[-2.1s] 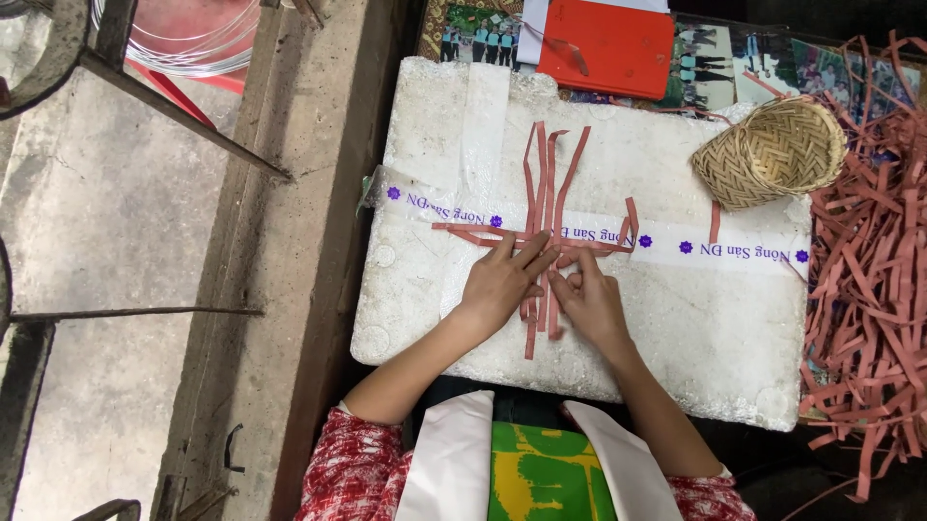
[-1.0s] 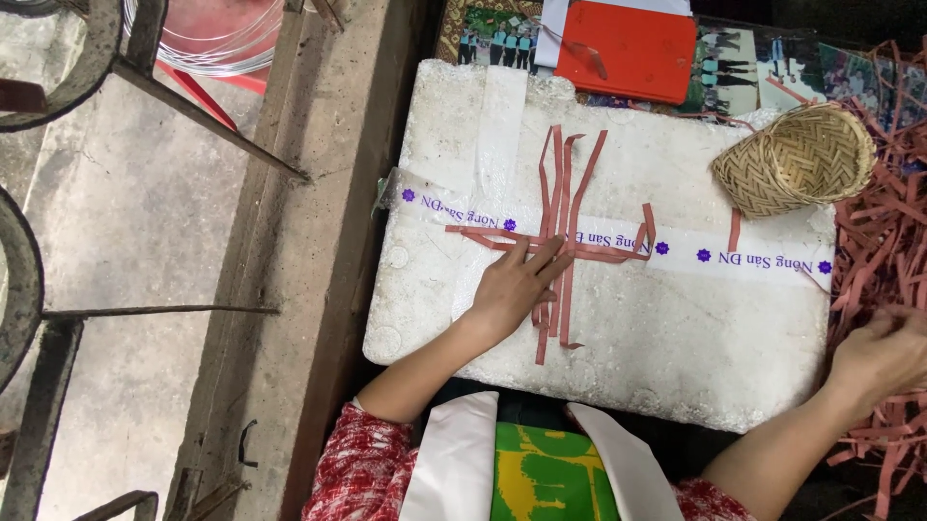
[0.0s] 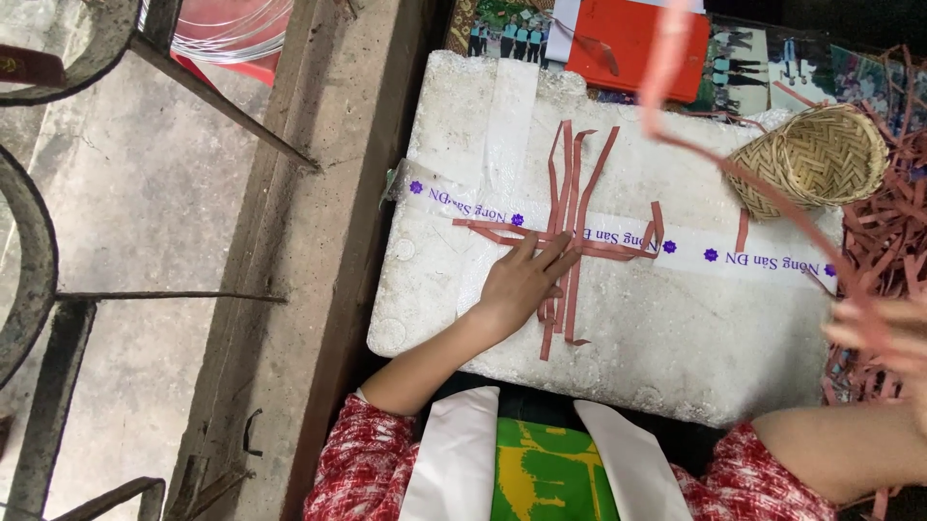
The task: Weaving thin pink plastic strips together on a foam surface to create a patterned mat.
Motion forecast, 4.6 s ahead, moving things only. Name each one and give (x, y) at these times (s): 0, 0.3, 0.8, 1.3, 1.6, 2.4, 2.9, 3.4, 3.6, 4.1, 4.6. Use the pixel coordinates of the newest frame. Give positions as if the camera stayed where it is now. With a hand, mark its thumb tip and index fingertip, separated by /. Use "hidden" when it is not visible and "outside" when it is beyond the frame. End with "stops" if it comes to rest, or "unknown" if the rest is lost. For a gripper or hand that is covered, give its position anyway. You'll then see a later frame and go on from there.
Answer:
pink plastic strip: (731, 168) (562, 205) (539, 213) (536, 220) (535, 222) (537, 223) (539, 224) (541, 229) (541, 231) (542, 228) (542, 236)
pink plastic strip: (505, 240) (505, 240) (505, 240) (505, 240) (505, 240) (505, 240) (505, 240) (509, 250) (508, 254) (509, 252) (491, 225)
left hand: (560, 292)/(574, 253) (559, 292)/(575, 248) (561, 293)/(574, 251) (562, 296)/(574, 249) (562, 291)/(574, 248) (561, 292)/(572, 250) (562, 292)/(572, 253) (555, 286)/(563, 264) (547, 288)/(560, 268) (540, 288)/(554, 272) (522, 260)/(536, 238)
right hand: (825, 323)/(818, 276) (639, 204)/(614, 198) (561, 182)/(553, 189) (556, 183)/(552, 189) (535, 189)/(536, 193) (566, 233)/(546, 223) (586, 242)/(553, 229) (581, 241)/(551, 231) (580, 241)/(551, 229) (573, 243)/(548, 234) (570, 244)/(546, 233)

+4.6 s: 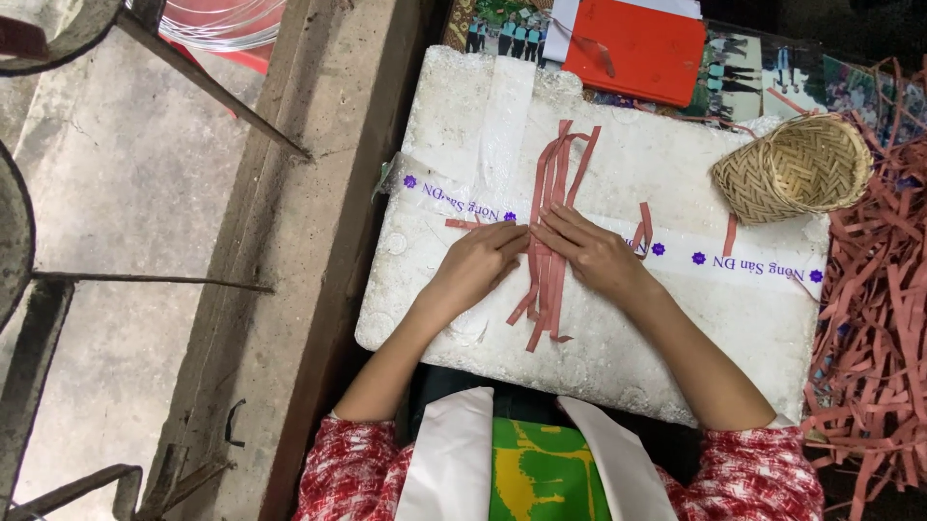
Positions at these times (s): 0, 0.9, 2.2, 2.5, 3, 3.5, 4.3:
pink plastic strip: (482, 223) (492, 224) (497, 222) (496, 222) (501, 232) stops
left hand: (513, 259)/(528, 238) (517, 242)/(519, 237) (534, 257)/(533, 237) (543, 263)/(534, 238) (550, 290)/(533, 275) (531, 302)/(531, 282) (540, 295)/(557, 254)

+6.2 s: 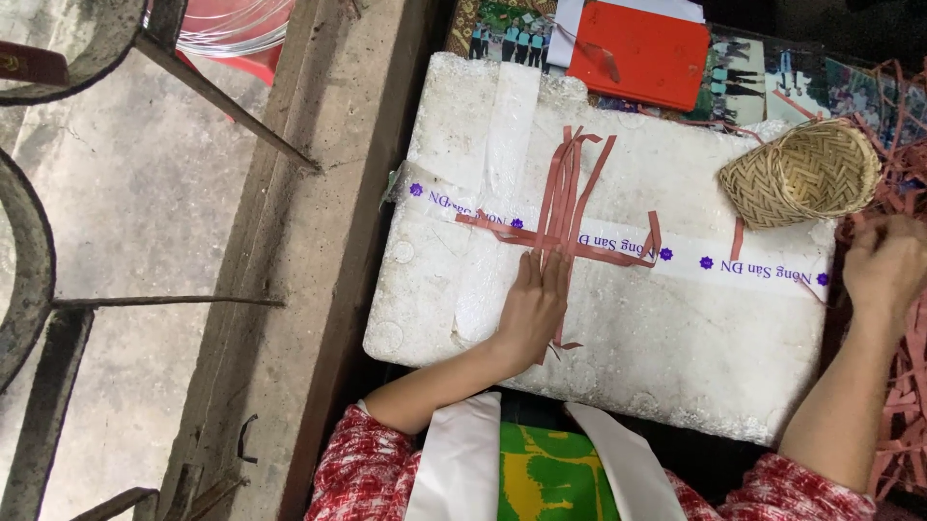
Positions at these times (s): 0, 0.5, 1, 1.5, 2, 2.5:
pink plastic strip: hidden hidden (677, 271) (524, 217) (532, 218) (530, 227)

